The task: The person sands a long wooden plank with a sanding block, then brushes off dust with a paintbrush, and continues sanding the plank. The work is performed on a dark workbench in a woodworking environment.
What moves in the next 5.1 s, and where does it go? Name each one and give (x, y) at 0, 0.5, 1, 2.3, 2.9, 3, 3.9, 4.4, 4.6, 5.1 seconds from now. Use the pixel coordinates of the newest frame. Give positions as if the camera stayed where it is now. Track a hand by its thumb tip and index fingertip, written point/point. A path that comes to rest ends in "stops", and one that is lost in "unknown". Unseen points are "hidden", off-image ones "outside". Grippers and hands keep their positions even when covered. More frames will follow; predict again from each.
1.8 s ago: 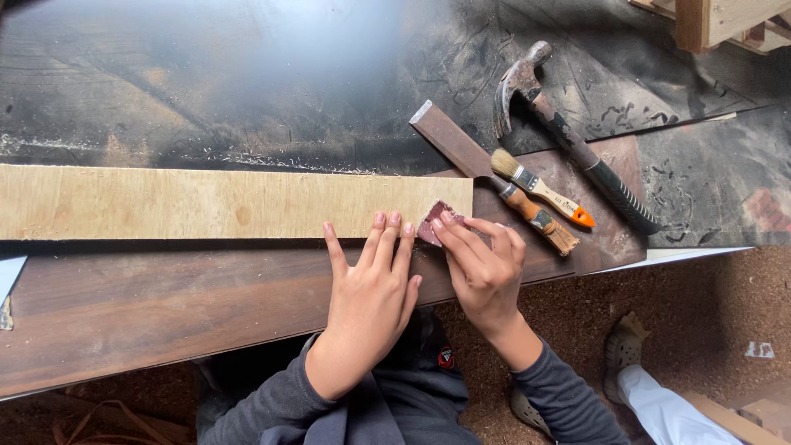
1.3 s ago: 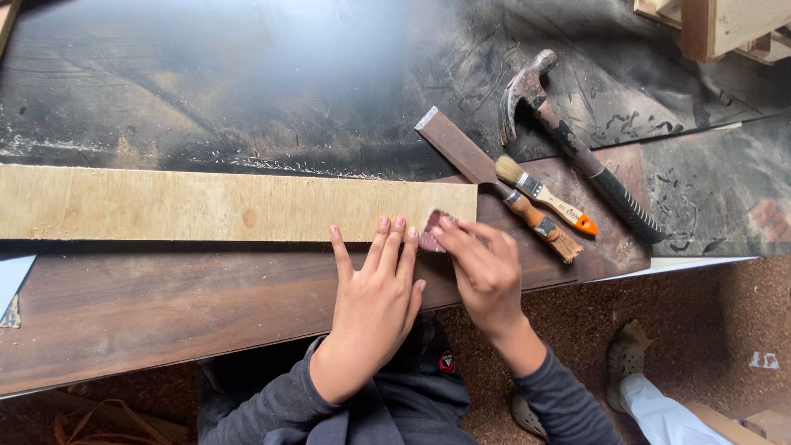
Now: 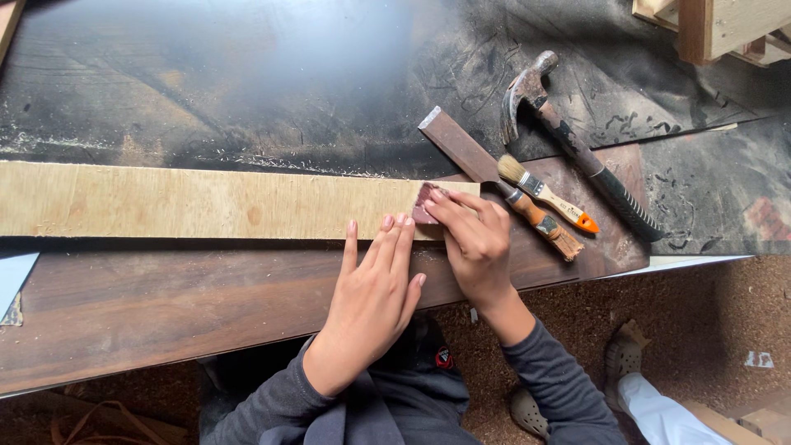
small reddish sanding block: (428, 204) (426, 198) (463, 178) (566, 170) (549, 156) (543, 156) stops
paintbrush with orange-tipped handle: (548, 195) (548, 195) (548, 195) (548, 195) (548, 195) (548, 195) (563, 211) (535, 230) (508, 241) (534, 226)
left hand: (419, 275)/(404, 220) (408, 275)/(392, 231) (411, 278)/(393, 231) (507, 295)/(507, 235) (505, 296)/(505, 237) (505, 296)/(506, 238) (483, 301)/(477, 244) (406, 287)/(388, 231) stops
right hand: (447, 224)/(434, 203) (441, 215)/(429, 197) (479, 190)/(474, 178) (576, 179)/(594, 170) (559, 180)/(571, 151) (562, 191)/(577, 154) (579, 231)/(588, 212) (539, 240)/(535, 228) (518, 247)/(515, 238) (537, 221)/(533, 219)

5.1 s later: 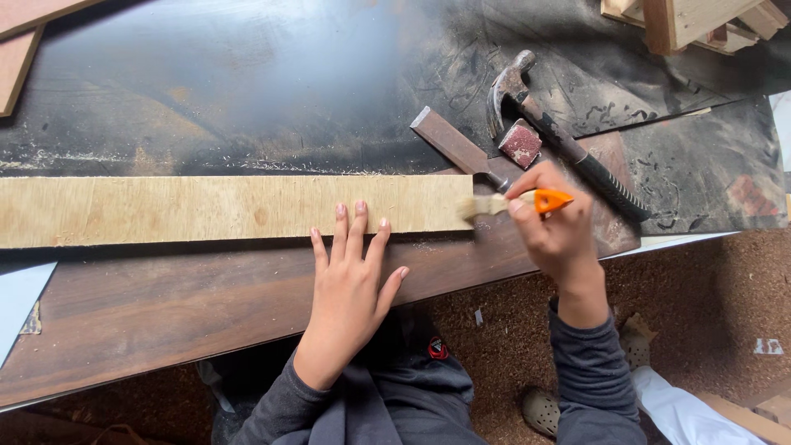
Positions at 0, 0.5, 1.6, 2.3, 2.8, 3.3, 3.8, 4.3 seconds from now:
paintbrush with orange-tipped handle: (515, 203) (525, 190) (504, 152) (478, 191) (469, 187) (453, 191) (453, 183) (454, 170)
left hand: (402, 271)/(382, 221) (402, 271)/(381, 221) (432, 288)/(417, 231) (423, 283)/(403, 231) (412, 279)/(387, 223) (385, 271)/(358, 217) stops
right hand: (517, 197)/(514, 197) (530, 185)/(523, 187) (498, 157)/(497, 148) (480, 190)/(471, 190) (469, 183)/(461, 186) (452, 187)/(446, 188) (452, 173)/(446, 179) (454, 159)/(450, 164)

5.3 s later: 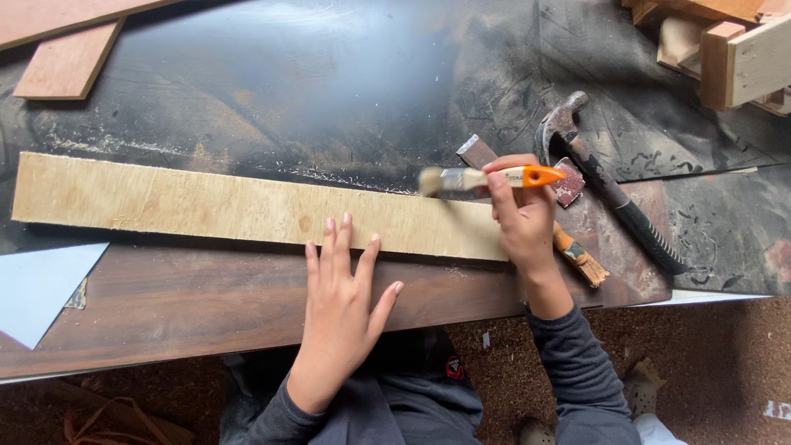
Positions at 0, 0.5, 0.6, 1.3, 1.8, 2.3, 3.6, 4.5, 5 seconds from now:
paintbrush with orange-tipped handle: (491, 179) (485, 179) (477, 200) (466, 181) (463, 198) (428, 220) (423, 172) (414, 182) (414, 226)
left hand: (397, 284)/(373, 236) (387, 280)/(371, 238) (385, 279)/(370, 236) (377, 277)/(352, 227) (366, 274)/(339, 226) (352, 270)/(319, 223) (344, 275)/(323, 234) (332, 273)/(306, 230) (328, 271)/(299, 229)
right hand: (496, 180)/(490, 177) (491, 176)/(485, 174) (478, 190)/(472, 195) (469, 186)/(464, 178) (458, 190)/(450, 191) (425, 222)/(422, 214) (433, 174)/(426, 169) (422, 181)/(415, 177) (420, 217)/(413, 219)

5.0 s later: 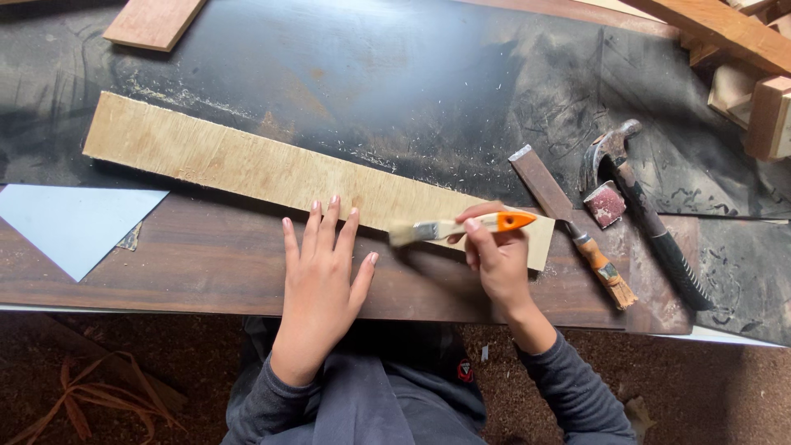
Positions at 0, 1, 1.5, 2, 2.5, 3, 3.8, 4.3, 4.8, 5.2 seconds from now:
paintbrush with orange-tipped handle: (462, 226) (438, 188) (458, 162) (448, 178) (451, 175) (444, 158) (450, 177) (461, 180) (448, 182) (438, 190)
right hand: (471, 219)/(462, 219) (442, 179)/(433, 179) (460, 165)/(456, 159) (448, 167)/(444, 168) (455, 161)/(449, 166) (448, 156)/(444, 151) (451, 187)/(455, 174) (465, 189)/(464, 178) (448, 188)/(446, 177) (437, 197)/(435, 187)

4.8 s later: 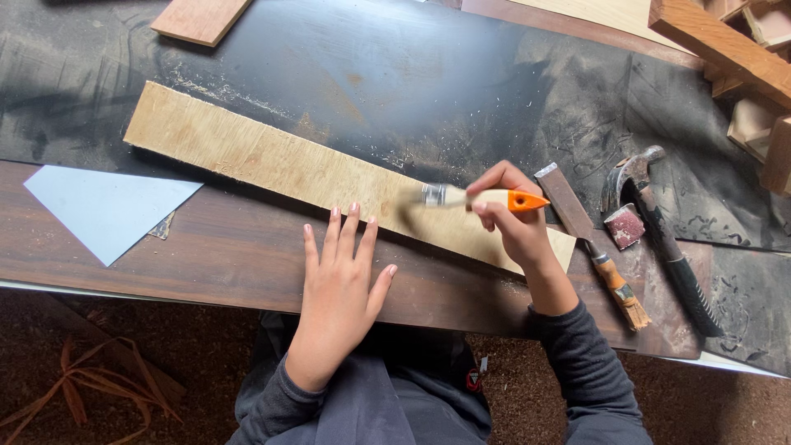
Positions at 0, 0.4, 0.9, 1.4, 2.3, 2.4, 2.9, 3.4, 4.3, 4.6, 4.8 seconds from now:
paintbrush with orange-tipped handle: (476, 198) (466, 205) (453, 206) (471, 196) (443, 216) (450, 203) (453, 200) (434, 218) (440, 195) (433, 171) (423, 197)
left hand: (393, 267)/(369, 219) (392, 266)/(367, 216) (392, 265)/(366, 214) (390, 265)/(365, 216) (385, 264)/(354, 214) (386, 264)/(353, 213) (384, 265)/(353, 215) (382, 264)/(341, 214) stops
right hand: (476, 203)/(474, 192) (465, 212)/(464, 201) (455, 209)/(455, 202) (474, 200)/(473, 191) (449, 219)/(446, 208) (454, 208)/(452, 197) (453, 208)/(455, 195) (438, 223)/(437, 209) (443, 199)/(440, 187) (435, 181)/(437, 167) (431, 195)/(427, 189)

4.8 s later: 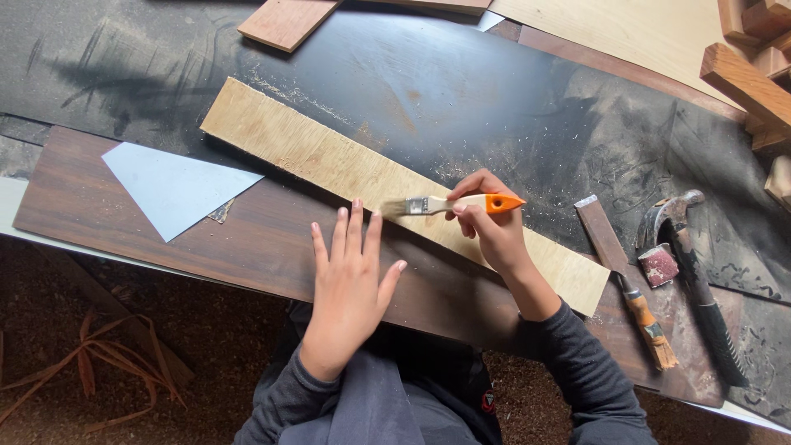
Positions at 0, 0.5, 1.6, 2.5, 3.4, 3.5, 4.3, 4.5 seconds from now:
paintbrush with orange-tipped handle: (452, 205) (433, 141) (414, 146) (405, 143) (385, 135) (355, 119) (386, 128) (394, 76)
left hand: (402, 264)/(373, 210) (446, 290)/(418, 227) (443, 284)/(417, 227) (444, 285)/(418, 227) (444, 283)/(418, 226) (443, 283)/(418, 227) (441, 279)/(416, 225) (430, 268)/(408, 220)
right hand: (460, 204)/(457, 198) (441, 143)/(436, 132) (409, 125)/(409, 140) (400, 121)/(400, 133) (377, 113)/(374, 127) (369, 114)/(358, 120) (379, 110)/(380, 127) (406, 70)/(395, 73)

